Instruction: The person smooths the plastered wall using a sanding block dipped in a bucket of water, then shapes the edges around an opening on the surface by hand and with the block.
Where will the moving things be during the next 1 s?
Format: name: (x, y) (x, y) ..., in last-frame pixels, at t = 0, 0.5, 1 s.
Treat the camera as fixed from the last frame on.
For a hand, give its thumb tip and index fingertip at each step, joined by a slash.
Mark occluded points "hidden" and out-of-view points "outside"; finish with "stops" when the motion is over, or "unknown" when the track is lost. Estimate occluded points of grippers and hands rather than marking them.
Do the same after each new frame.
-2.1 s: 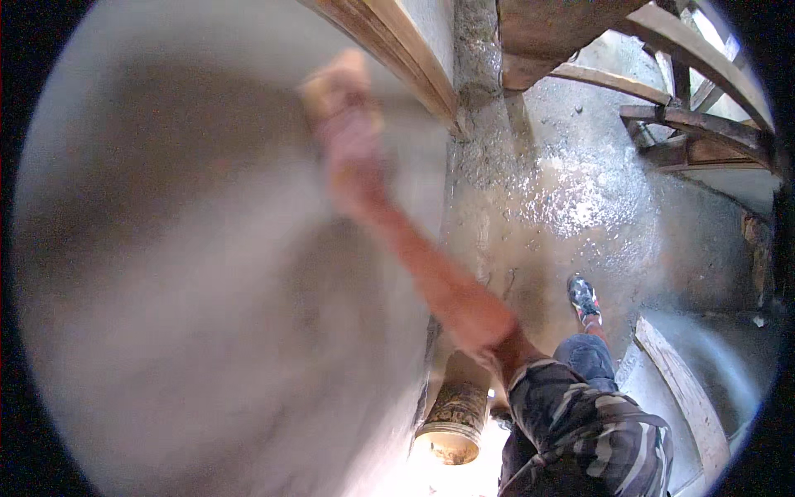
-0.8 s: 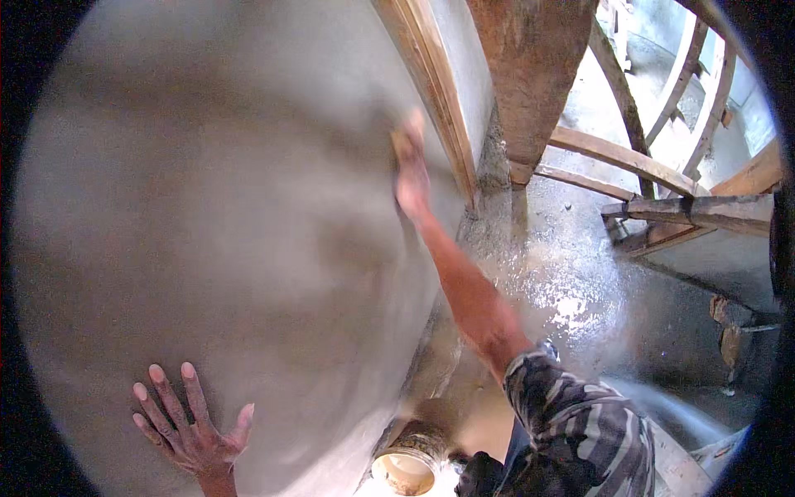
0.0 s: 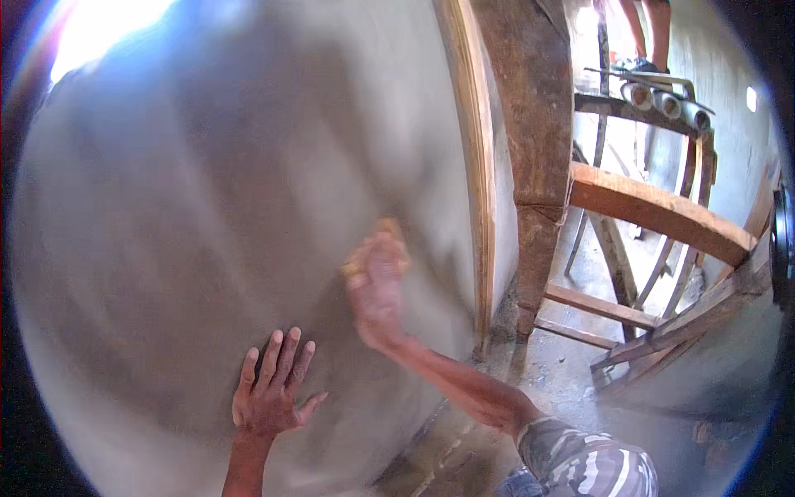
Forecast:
tan rectangular sanding pad: (376, 251) (375, 176) hidden
left hand: (317, 392)/(309, 346) (140, 396)/(80, 362) (149, 408)/(86, 378)
right hand: (366, 256)/(383, 220) (364, 178)/(374, 137) outside

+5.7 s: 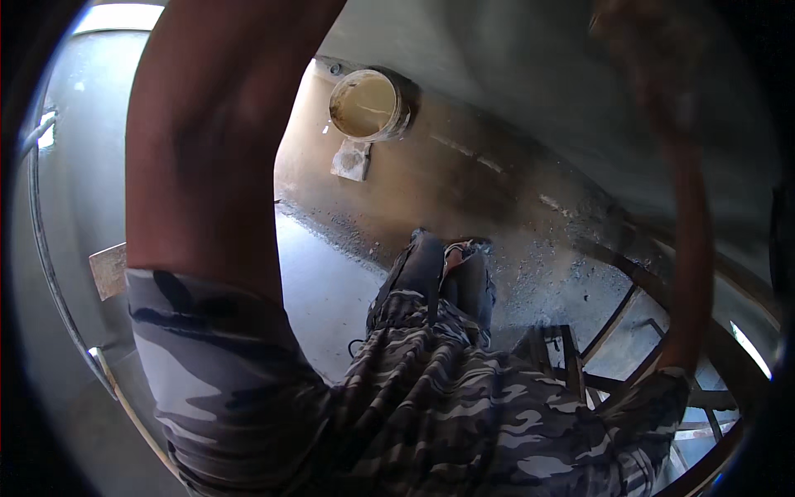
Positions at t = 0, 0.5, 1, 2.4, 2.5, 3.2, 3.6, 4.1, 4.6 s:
tan rectangular sanding pad: (627, 25) (547, 218) (525, 246) (334, 212) (330, 213) outside hidden hidden hidden
right hand: (639, 76)/(627, 43) (571, 221)/(568, 210) (524, 234)/(512, 217) (341, 214)/(341, 206) (337, 214)/(337, 206) outside unknown

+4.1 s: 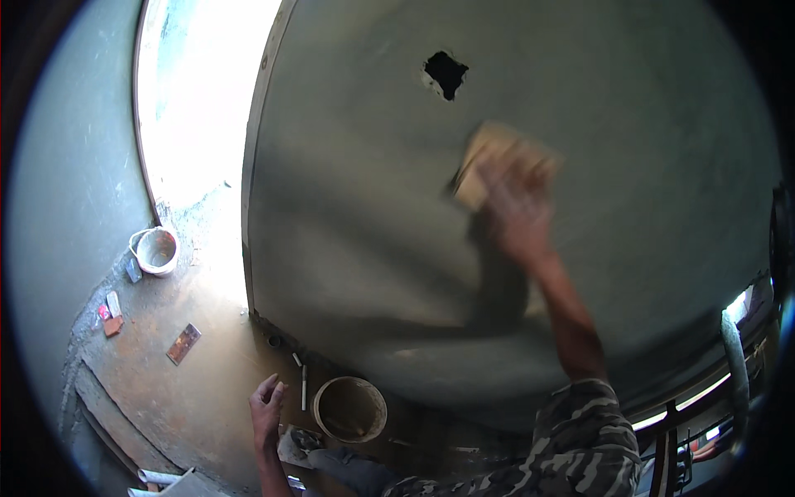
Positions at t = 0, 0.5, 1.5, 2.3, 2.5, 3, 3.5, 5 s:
tan rectangular sanding pad: (503, 168) (467, 161) (502, 170) (405, 119) (482, 164) outside (429, 49) (387, 147)
left hand: (281, 384)/(276, 375) (268, 387)/(263, 375) (239, 438)/(231, 425) (250, 398)/(238, 374) (225, 435)/(213, 417) (255, 410)/(238, 381) (253, 423)/(238, 395) (235, 425)/(218, 394)
right hand: (499, 199)/(488, 161) (472, 197)/(448, 163) (495, 194)/(489, 161) (399, 150)/(379, 118) (475, 195)/(461, 158) (519, 13)/outside (413, 66)/(399, 47) (391, 164)/(377, 133)

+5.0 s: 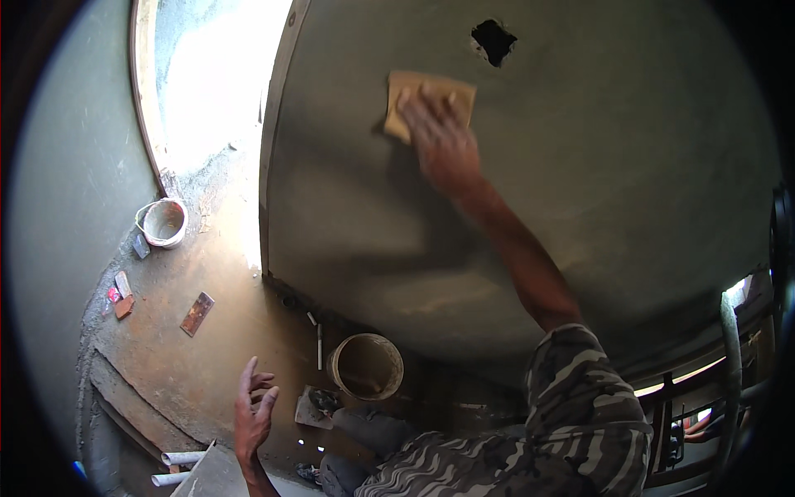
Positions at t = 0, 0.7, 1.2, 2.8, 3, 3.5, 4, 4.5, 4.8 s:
tan rectangular sanding pad: (429, 108) (445, 130) (615, 26) hidden (651, 73) (644, 7) outside (381, 54) (462, 68)
left hand: (271, 396)/(250, 365) (297, 390)/(281, 359) (313, 394)/(301, 367) (415, 392)/(400, 368) (399, 411)/(392, 394) (331, 359)/(331, 343) (302, 370)/(298, 349) (270, 357)/(264, 335) (256, 397)/(248, 377)
right hand: (432, 125)/(420, 95) (459, 148)/(442, 119) (560, 33)/(558, 1) unknown

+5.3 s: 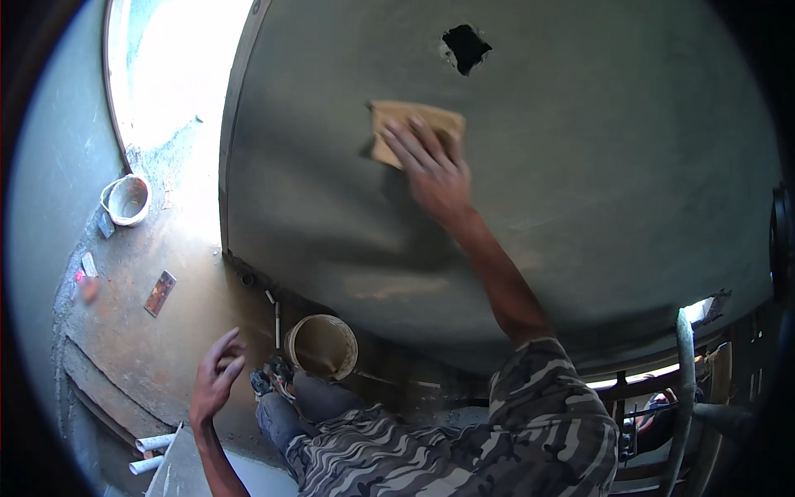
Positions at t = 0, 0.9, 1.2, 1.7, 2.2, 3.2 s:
tan rectangular sanding pad: (416, 134) (504, 69) (526, 19) (554, 23) (423, 12) (390, 121)
left hand: (244, 364)/(236, 336) (271, 381)/(258, 345) (265, 373)/(252, 334) (246, 385)/(235, 353) (250, 387)/(241, 356) (218, 380)/(210, 348)
right hand: (422, 156)/(403, 130) (491, 95)/(492, 58) (499, 37)/outside (528, 35)/(526, 3) (408, 43)/(398, 9) (401, 136)/(381, 108)

